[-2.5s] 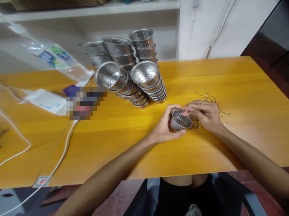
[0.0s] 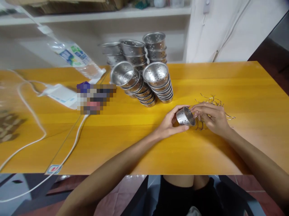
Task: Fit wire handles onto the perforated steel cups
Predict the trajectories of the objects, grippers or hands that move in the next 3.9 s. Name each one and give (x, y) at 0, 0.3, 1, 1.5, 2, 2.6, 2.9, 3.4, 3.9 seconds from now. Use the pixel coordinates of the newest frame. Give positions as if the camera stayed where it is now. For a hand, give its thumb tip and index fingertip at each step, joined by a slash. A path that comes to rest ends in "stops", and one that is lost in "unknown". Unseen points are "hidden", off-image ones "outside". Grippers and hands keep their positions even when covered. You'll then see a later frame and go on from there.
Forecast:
left hand: (190, 131)/(189, 108) (189, 129)/(189, 109) (186, 125)/(186, 109) stops
right hand: (199, 111)/(190, 114) (194, 113)/(193, 119) (202, 110)/(205, 122) (191, 115)/(202, 124) (190, 117)/(201, 127) (191, 117)/(196, 128) (191, 119)/(197, 128) stops

